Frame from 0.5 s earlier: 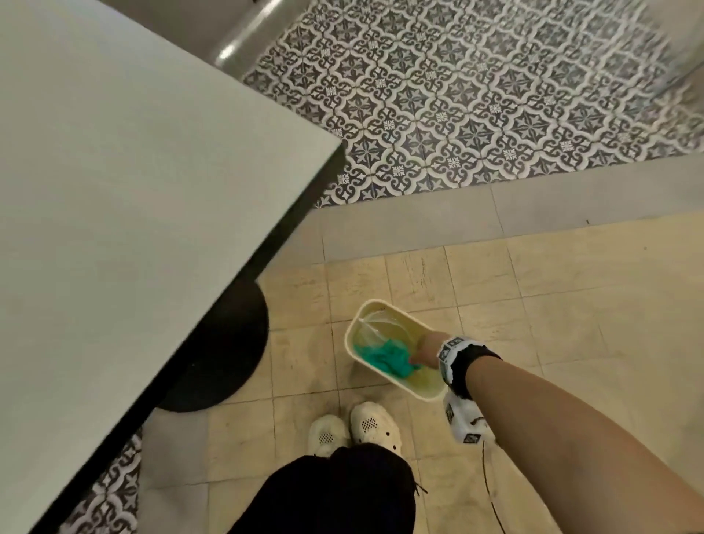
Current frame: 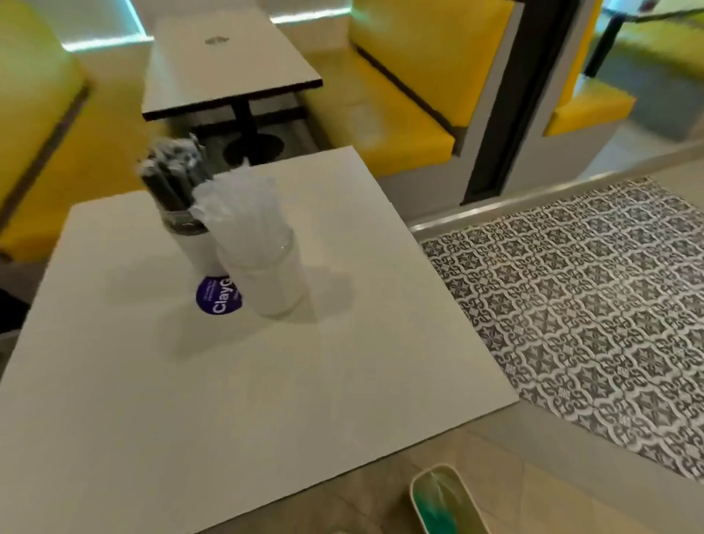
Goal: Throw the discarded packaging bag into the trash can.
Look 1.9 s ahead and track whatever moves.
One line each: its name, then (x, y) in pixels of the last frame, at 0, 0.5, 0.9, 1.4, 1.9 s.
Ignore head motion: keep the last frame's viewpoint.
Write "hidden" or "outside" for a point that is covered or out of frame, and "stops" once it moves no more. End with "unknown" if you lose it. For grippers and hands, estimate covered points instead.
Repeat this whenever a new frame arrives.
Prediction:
jar of black wrapped straws: (192, 220) (192, 220) (192, 220) (189, 188) (174, 158)
jar of clear wrapped straws: (256, 248) (256, 248) (256, 248) (260, 168) (244, 146)

